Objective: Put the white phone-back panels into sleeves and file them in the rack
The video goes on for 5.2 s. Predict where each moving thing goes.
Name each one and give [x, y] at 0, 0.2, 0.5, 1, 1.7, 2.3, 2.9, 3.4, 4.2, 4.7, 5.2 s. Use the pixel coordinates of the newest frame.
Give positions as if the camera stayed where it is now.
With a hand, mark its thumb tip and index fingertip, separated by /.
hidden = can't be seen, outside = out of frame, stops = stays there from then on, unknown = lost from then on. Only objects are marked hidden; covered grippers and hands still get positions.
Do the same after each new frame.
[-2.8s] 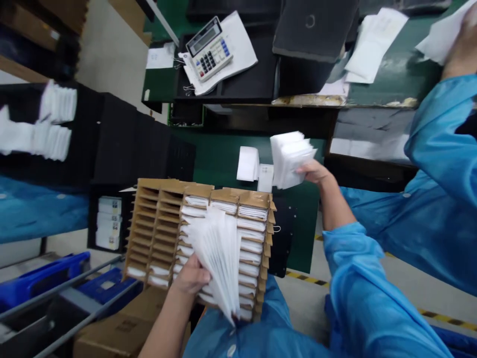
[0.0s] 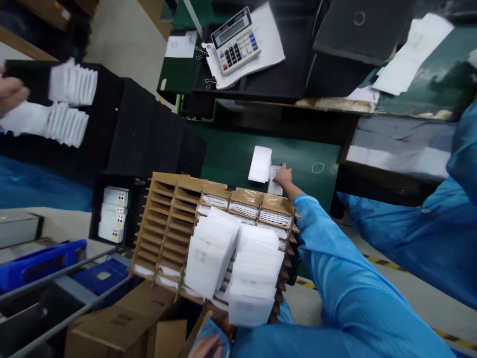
single sleeved white panel: [275, 180] [276, 182] [337, 196] outside hidden hidden hidden hidden hidden hidden hidden
bundle of sleeved white panels: hidden hidden hidden hidden [267, 321] [292, 345] outside outside outside outside outside

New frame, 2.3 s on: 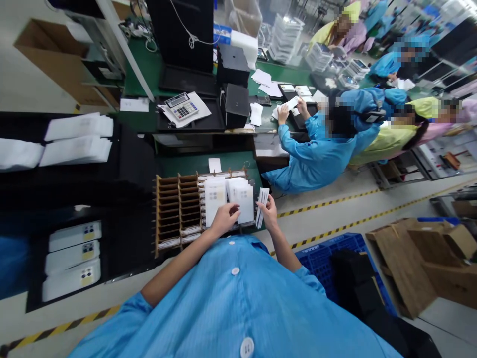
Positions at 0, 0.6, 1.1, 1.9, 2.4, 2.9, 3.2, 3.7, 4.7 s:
bundle of sleeved white panels: [262, 207] [253, 208] [234, 228] [205, 225] [206, 222] [209, 223] [207, 234] [200, 237] [196, 265]
left hand: [240, 212]/[241, 209] [255, 235]/[250, 203] unknown
right hand: [259, 203]/[265, 194] [246, 214]/[255, 197] [222, 238]/[240, 200] [241, 210]/[247, 206] [257, 206]/[262, 198] [208, 228]/[214, 202] [193, 249]/[203, 201] [187, 252]/[206, 195] [193, 271]/[186, 256]

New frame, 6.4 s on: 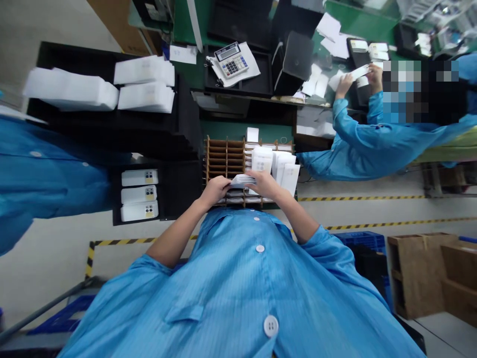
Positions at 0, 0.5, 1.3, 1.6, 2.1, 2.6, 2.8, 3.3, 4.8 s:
bundle of sleeved white panels: [241, 182] [232, 188] [232, 187] [233, 189] [234, 189] [234, 188] [233, 191] [238, 191] hidden
left hand: [231, 186]/[233, 187] [226, 186]/[228, 189] [225, 187]/[229, 190] [228, 189]/[233, 187] [231, 191]/[231, 193] [229, 190]/[229, 194] [227, 189]/[227, 192] [237, 189]/[237, 192] [255, 193]/[257, 187]
right hand: [244, 186]/[241, 177] [239, 188]/[235, 185] [239, 185]/[238, 184] [240, 189]/[238, 186] [241, 190]/[240, 191] [240, 187]/[240, 190] [237, 188]/[237, 190] [277, 175]/[280, 169] [289, 180]/[301, 167]

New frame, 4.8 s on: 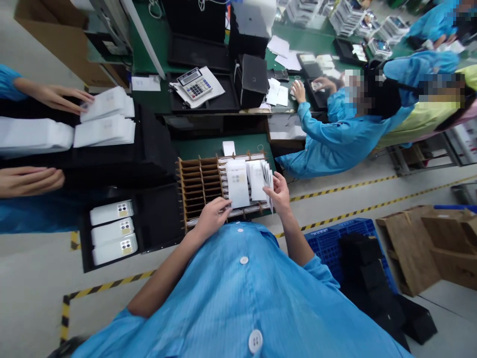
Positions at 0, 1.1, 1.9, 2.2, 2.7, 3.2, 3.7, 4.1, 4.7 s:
bundle of sleeved white panels: [268, 183] [241, 219] [240, 221] [241, 221] [240, 220] stops
left hand: [232, 208]/[234, 201] [243, 206]/[242, 188] [243, 210]/[241, 189] [242, 210]/[241, 188] [242, 208]/[241, 188] [241, 208]/[239, 189] [240, 207]/[236, 188] stops
right hand: [263, 188]/[273, 174] [238, 227]/[247, 214] [239, 230]/[246, 213] [239, 227]/[245, 212] [239, 228]/[245, 212] [239, 230]/[243, 212] [236, 231]/[241, 212] stops

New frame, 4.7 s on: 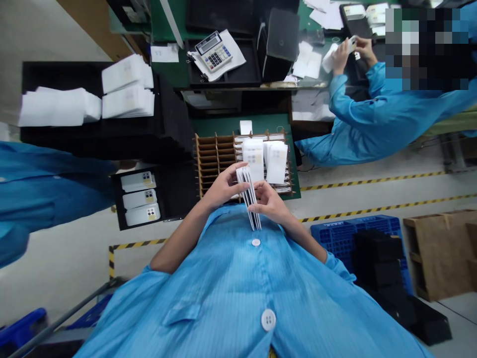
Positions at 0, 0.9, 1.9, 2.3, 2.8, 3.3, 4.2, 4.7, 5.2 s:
bundle of sleeved white panels: [250, 197] [249, 197] [247, 198] [247, 199] [251, 189] [256, 215] [252, 197] [241, 198] [244, 216]
left hand: [251, 186]/[249, 165] [251, 185]/[249, 165] [251, 186]/[248, 166] [250, 187]/[248, 167] [246, 178]/[239, 164] [251, 195]/[259, 190] [249, 205]/[247, 191] [238, 208]/[237, 204] [228, 214]/[231, 210]
right hand: [248, 211]/[254, 191] [247, 211]/[253, 191] [244, 209]/[251, 192] [244, 209]/[251, 193] [253, 196]/[251, 184] [257, 192]/[254, 175] [245, 196]/[265, 168] [245, 199]/[250, 171] [241, 220]/[236, 209]

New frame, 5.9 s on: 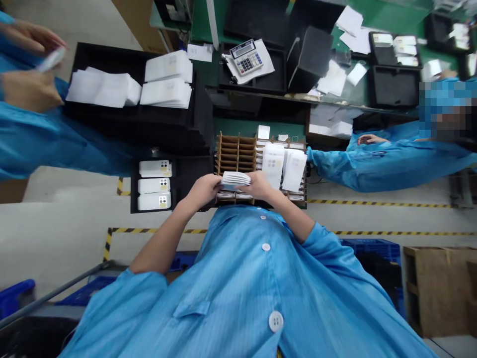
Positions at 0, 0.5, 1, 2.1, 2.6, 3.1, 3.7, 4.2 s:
bundle of sleeved white panels: [236, 181] [229, 183] [225, 190] [226, 188] [244, 183] stops
left hand: [220, 187]/[225, 187] [218, 188]/[222, 189] [217, 192]/[223, 189] [218, 188]/[219, 191] [230, 189]/[230, 190] [248, 202]/[251, 202] [242, 200]/[245, 198] [273, 216]/[260, 169]
right hand: [236, 188]/[237, 185] [233, 188]/[232, 187] [232, 193]/[230, 189] [231, 189]/[232, 191] [265, 174]/[266, 166] [261, 165]/[275, 149] [269, 165]/[286, 146] [258, 197]/[277, 157]

